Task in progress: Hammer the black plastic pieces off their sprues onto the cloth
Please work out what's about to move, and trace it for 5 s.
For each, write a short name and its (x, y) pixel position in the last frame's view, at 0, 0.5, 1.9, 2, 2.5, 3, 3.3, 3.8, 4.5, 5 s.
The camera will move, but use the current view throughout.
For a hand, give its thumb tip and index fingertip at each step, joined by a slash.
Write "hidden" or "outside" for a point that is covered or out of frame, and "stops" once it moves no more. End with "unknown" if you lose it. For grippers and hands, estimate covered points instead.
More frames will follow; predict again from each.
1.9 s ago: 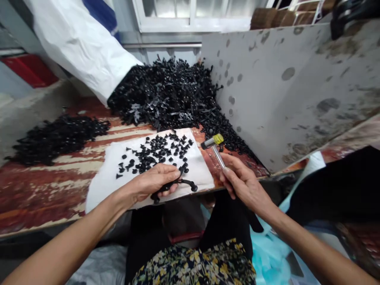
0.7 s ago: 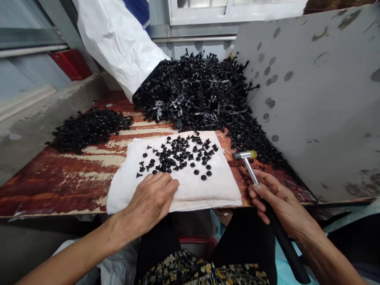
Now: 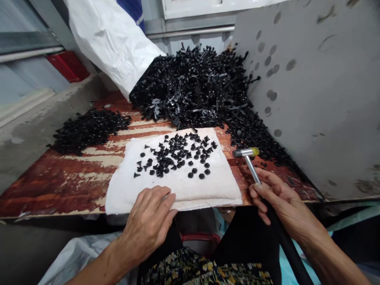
small hammer with yellow tip and black handle: (269, 207) (266, 206) (262, 201) stops
left hand: (170, 203)/(175, 196) (166, 177)/(173, 173) (136, 180)/(143, 181) (136, 183)/(142, 183) (140, 177)/(144, 183) (145, 184)/(154, 182) (147, 186)/(154, 184) (140, 184)/(147, 183) (139, 184)/(150, 184) (153, 180)/(157, 186)
right hand: (251, 180)/(250, 171) (249, 180)/(249, 171) (244, 184)/(247, 172) stops

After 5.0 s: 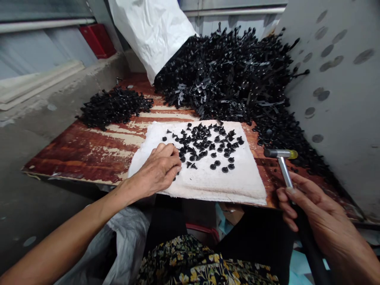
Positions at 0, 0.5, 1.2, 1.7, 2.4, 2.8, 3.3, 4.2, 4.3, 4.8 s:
left hand: (176, 164)/(179, 171) (170, 177)/(171, 181) (174, 161)/(176, 165) (183, 155)/(182, 162) (177, 164)/(176, 170) (186, 161)/(188, 164) (189, 167)/(187, 173) (203, 161)/(200, 166) (201, 156)/(199, 160) (197, 155)/(196, 162)
right hand: (279, 186)/(281, 173) (279, 186)/(281, 174) (281, 186)/(281, 173) (282, 187)/(282, 173) (285, 186)/(283, 175) (284, 186)/(283, 173) (286, 186)/(284, 174) stops

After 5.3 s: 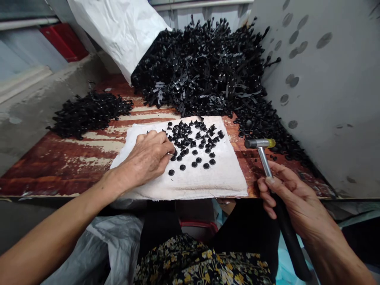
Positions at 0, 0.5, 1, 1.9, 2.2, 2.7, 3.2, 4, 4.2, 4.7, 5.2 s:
small hammer with yellow tip and black handle: (276, 196) (277, 196) (277, 196) (278, 196) (277, 195) (279, 188) (283, 190) (288, 227) (278, 234) (246, 235) (236, 234)
black plastic scissor-link piece: hidden hidden hidden hidden hidden hidden (191, 85) (250, 210) (250, 239) (221, 225) (216, 220)
left hand: (168, 153)/(172, 156) (166, 157)/(168, 161) (183, 147)/(181, 152) (186, 149)/(184, 157) (185, 149)/(185, 154) (205, 94)/(207, 95) (193, 75)/(193, 74) (218, 218)/(234, 221) (210, 245)/(220, 236) (225, 233)/(216, 233) (228, 235)/(217, 234)
right hand: (263, 176)/(261, 163) (263, 174)/(262, 164) (269, 173)/(264, 164) (267, 173)/(263, 164) (270, 172)/(262, 163) (280, 170)/(262, 159) (285, 171)/(264, 159) (286, 194)/(269, 194) (263, 205)/(259, 201) (231, 214)/(228, 208) (220, 212)/(218, 208)

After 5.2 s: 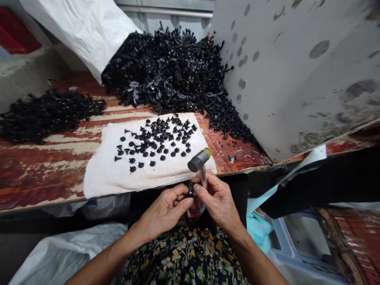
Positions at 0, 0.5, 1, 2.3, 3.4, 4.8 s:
small hammer with yellow tip and black handle: (206, 198) (183, 206) (182, 201) (187, 207) (186, 207) (164, 174)
black plastic scissor-link piece: (191, 192) (166, 200) (115, 193) (114, 185) (116, 185) (112, 188)
left hand: (199, 198)/(194, 205) (170, 199)/(176, 208) (118, 176)/(124, 189) (124, 171)/(121, 183) (127, 172)/(122, 182) (126, 173)/(116, 182)
right hand: (193, 185)/(192, 183) (167, 195)/(165, 192) (173, 186)/(168, 186) (180, 194)/(175, 190) (177, 194)/(173, 190) (165, 179)/(135, 158)

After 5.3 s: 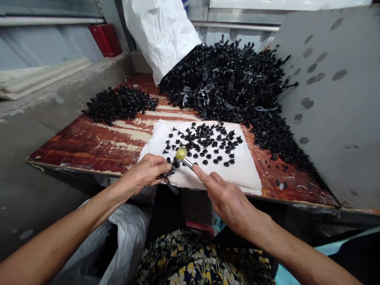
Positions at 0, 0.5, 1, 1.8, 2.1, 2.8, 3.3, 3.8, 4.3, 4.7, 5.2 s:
small hammer with yellow tip and black handle: (211, 184) (223, 185) (214, 180) (232, 191) (232, 192) (226, 189) (214, 173) (215, 170) (227, 184) (236, 194) (236, 195)
black plastic scissor-link piece: (168, 175) (175, 189) (187, 189) (166, 159) (167, 159) (166, 158) (167, 157) (166, 158) (164, 168) (175, 179) (177, 177)
left hand: (180, 169)/(170, 173) (187, 182)/(175, 189) (177, 179)/(176, 176) (170, 155)/(166, 157) (169, 155)/(167, 158) (172, 154)/(165, 155) (173, 155)/(167, 153) (173, 156)/(167, 154) (173, 153)/(169, 159) (182, 163)/(181, 174) (189, 163)/(181, 172)
right hand: (215, 186)/(193, 161) (206, 178)/(200, 168) (200, 174)/(202, 177) (223, 179)/(222, 185) (224, 181)/(222, 186) (221, 183)/(214, 172) (212, 174)/(196, 153) (212, 171)/(194, 147) unknown

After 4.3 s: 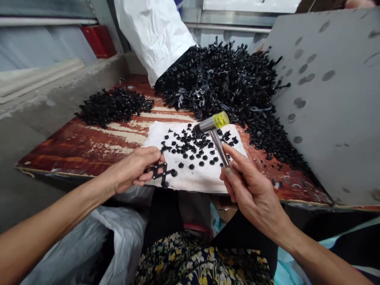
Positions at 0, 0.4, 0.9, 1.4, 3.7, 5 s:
small hammer with yellow tip and black handle: (223, 185) (232, 194) (232, 195) (232, 195) (215, 189) (230, 196)
black plastic scissor-link piece: (160, 170) (172, 181) (173, 179) (173, 180) (171, 181) (168, 171)
left hand: (168, 155)/(164, 161) (178, 165)/(177, 176) (185, 165)/(177, 174) (184, 165)/(177, 174) (177, 167)/(169, 177) (180, 162)/(168, 169)

